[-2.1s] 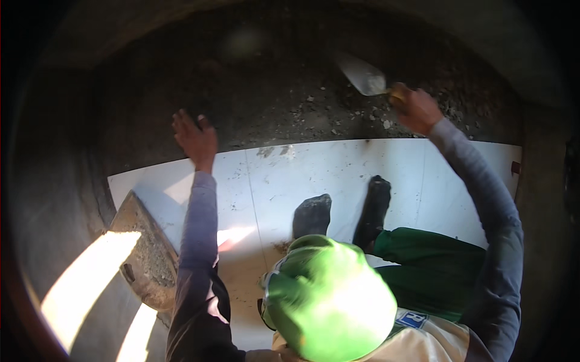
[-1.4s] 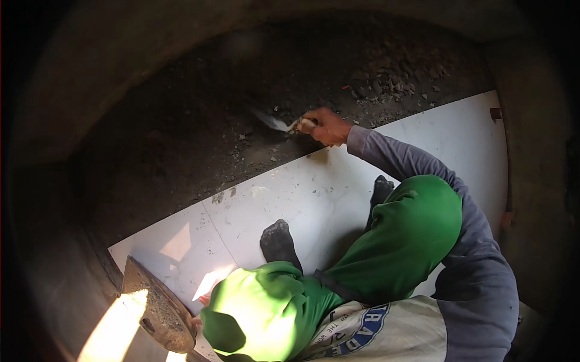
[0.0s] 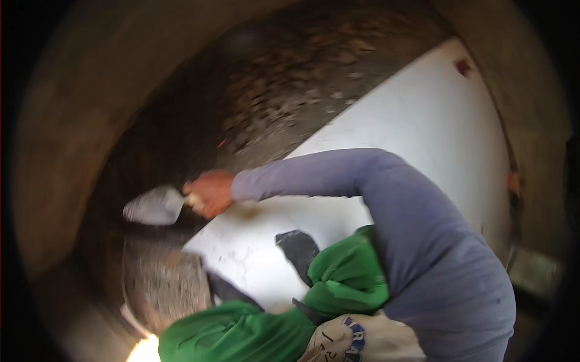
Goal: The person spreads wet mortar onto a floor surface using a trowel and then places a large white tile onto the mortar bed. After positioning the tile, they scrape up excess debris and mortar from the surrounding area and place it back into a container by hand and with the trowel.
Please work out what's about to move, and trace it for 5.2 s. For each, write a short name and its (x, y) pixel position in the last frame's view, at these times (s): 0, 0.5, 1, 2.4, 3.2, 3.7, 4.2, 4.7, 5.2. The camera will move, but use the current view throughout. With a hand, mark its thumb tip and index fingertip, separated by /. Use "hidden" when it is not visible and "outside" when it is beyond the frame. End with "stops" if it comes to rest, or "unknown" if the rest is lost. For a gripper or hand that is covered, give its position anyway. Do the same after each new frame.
steel trowel with wooden handle: (161, 205) (201, 151) (209, 113) (334, 61) (368, 37) (421, 48) (419, 26) (416, 11) (476, 33)
rusty scoop pan: (166, 285) (168, 277) (169, 269) (169, 269) (169, 269) (169, 269) (169, 269) (169, 269) hidden
left hand: (165, 289)/(157, 287) (167, 317)/(161, 317) (159, 190)/(139, 195) (185, 106)/(175, 94) (160, 209)/(163, 227) (202, 69)/(202, 72) (250, 42)/(247, 43) (216, 137)/(210, 135) (278, 39)/(275, 38)
right hand: (204, 206)/(205, 197) (243, 167)/(246, 158) (235, 128)/(246, 124) (351, 73)/(355, 74) (386, 62)/(384, 50) (424, 65)/(428, 68) (405, 37)/(413, 42) (410, 23)/(419, 23) (472, 45)/(472, 49)

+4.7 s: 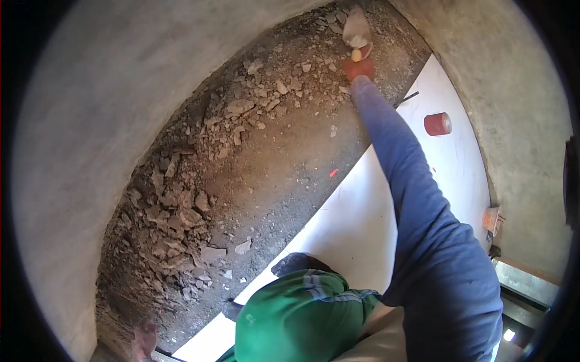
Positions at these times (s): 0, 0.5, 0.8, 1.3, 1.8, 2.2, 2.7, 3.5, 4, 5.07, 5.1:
steel trowel with wooden handle: (357, 34) (467, 80) (483, 168) (325, 89) (379, 27) (409, 27) (395, 21) (378, 19) (403, 40) (339, 41) (337, 41)
small flat reddish-brown piece: hidden (450, 97) (446, 181) (454, 233) stops
left hand: (150, 323)/(147, 317) (141, 234)/(141, 224) (160, 201)/(160, 191) (279, 149)/(272, 130) (309, 114)/(289, 106) (310, 117)/(289, 108) (308, 120)/(286, 113) (308, 120)/(287, 112) (310, 118)/(289, 108) (303, 118)/(281, 110) (304, 117)/(283, 109)
right hand: (346, 61)/(363, 54) (455, 110)/(454, 113) (462, 192)/(462, 194) (339, 137)/(346, 128) (371, 46)/(381, 49) (386, 37)/(393, 42) (380, 27)/(387, 33) (367, 29)/(373, 33) (379, 53)/(386, 55) (338, 59)/(339, 50) (337, 64)/(338, 54)

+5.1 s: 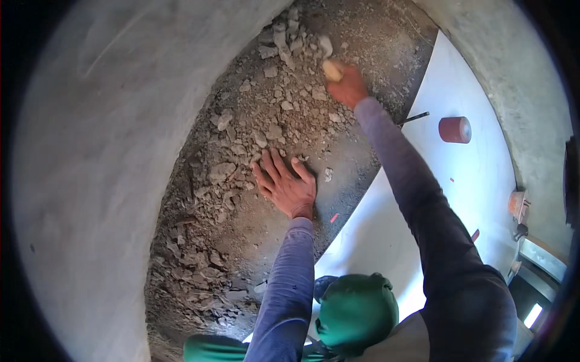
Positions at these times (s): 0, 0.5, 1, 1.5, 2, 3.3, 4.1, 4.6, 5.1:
steel trowel with wooden handle: (325, 47) (299, 83) (310, 96) (342, 115) (328, 160) (322, 90) (321, 54) (250, 161) (247, 148)
left hand: (300, 159)/(277, 151) (224, 242)/(212, 232) (182, 331)/(181, 329) (181, 339)/(178, 333) (186, 335)/(183, 327) (194, 338)/(192, 332) outside/(200, 357) (188, 344)/(187, 338) (194, 351)/(191, 343)
right hand: (331, 78)/(331, 62) (315, 133)/(314, 113) (321, 145)/(326, 130) (340, 165)/(346, 146) (323, 212)/(329, 194) (313, 136)/(315, 115) (325, 82)/(326, 66) (270, 201)/(265, 177) (262, 185)/(255, 163)

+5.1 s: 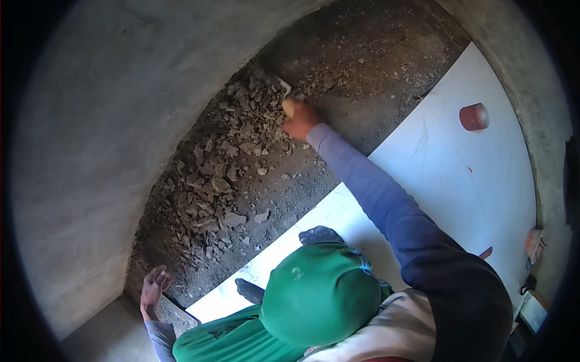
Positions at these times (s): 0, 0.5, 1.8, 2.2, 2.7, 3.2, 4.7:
steel trowel with wooden handle: (283, 88) (331, 96) (299, 131) (287, 130) (306, 128) (278, 127) (271, 134)
left hand: (162, 273)/(164, 268) (166, 279)/(167, 272) (173, 263)/(175, 257) (173, 261)/(174, 254) (178, 259)/(179, 253) (186, 257)/(186, 247) (217, 329)/(216, 329)
right hand: (287, 120)/(286, 103) (327, 131)/(331, 119) (303, 172)/(303, 151) (294, 190)/(298, 166) (307, 165)/(312, 154) (276, 164)/(280, 154) (283, 153)/(285, 139)

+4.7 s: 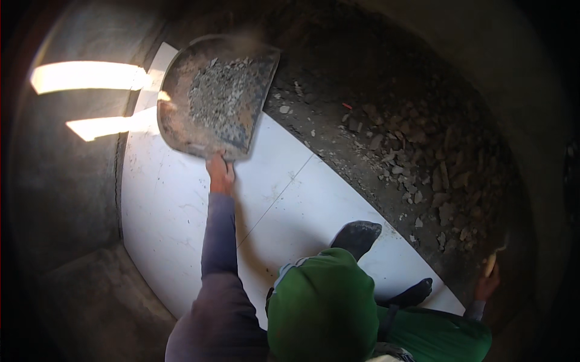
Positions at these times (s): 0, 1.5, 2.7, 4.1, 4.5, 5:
steel trowel with wooden handle: (498, 250) (448, 226) (393, 183) (460, 205) (441, 187) (497, 181)
rusty scoop pan: (217, 98) (286, 174) stops
left hand: (219, 152)/(217, 149) (472, 190)/(443, 153) (253, 190)/(226, 192) (485, 174)/(468, 136) (452, 150)/(424, 116) (334, 157)/(298, 136)
right hand: (486, 261)/(491, 256) (439, 235)/(439, 237) (385, 212)/(397, 200) (445, 213)/(443, 221) (414, 221)/(417, 222) (468, 207)/(474, 209)

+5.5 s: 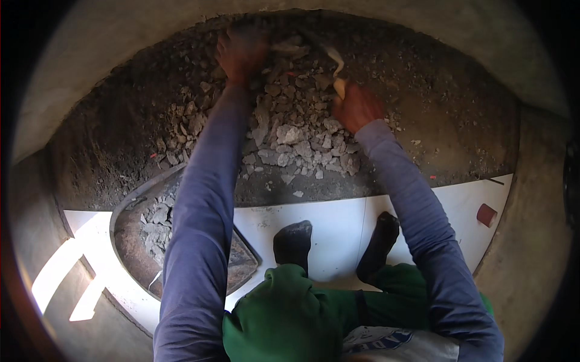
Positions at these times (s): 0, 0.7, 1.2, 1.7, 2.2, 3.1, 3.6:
steel trowel with wooden handle: (330, 54) (364, 23) (383, 72) (368, 58) (318, 136) (216, 221) (276, 105)
bunch of grey mortar rubble: hidden (306, 87) (306, 87) (306, 87) (282, 99) (176, 186) (167, 234)
left hand: (265, 33)/(226, 25) (267, 72)/(254, 60) (274, 75)/(262, 60) (279, 94)/(253, 70) (302, 104)/(261, 79) (168, 194)/(144, 190) (201, 244)/(176, 235)
right hand: (342, 98)/(351, 89) (381, 71)/(382, 61) (403, 101)/(409, 88) (373, 111)/(379, 103) (316, 159)/(325, 160) (231, 248)/(241, 234) (313, 168)/(319, 152)

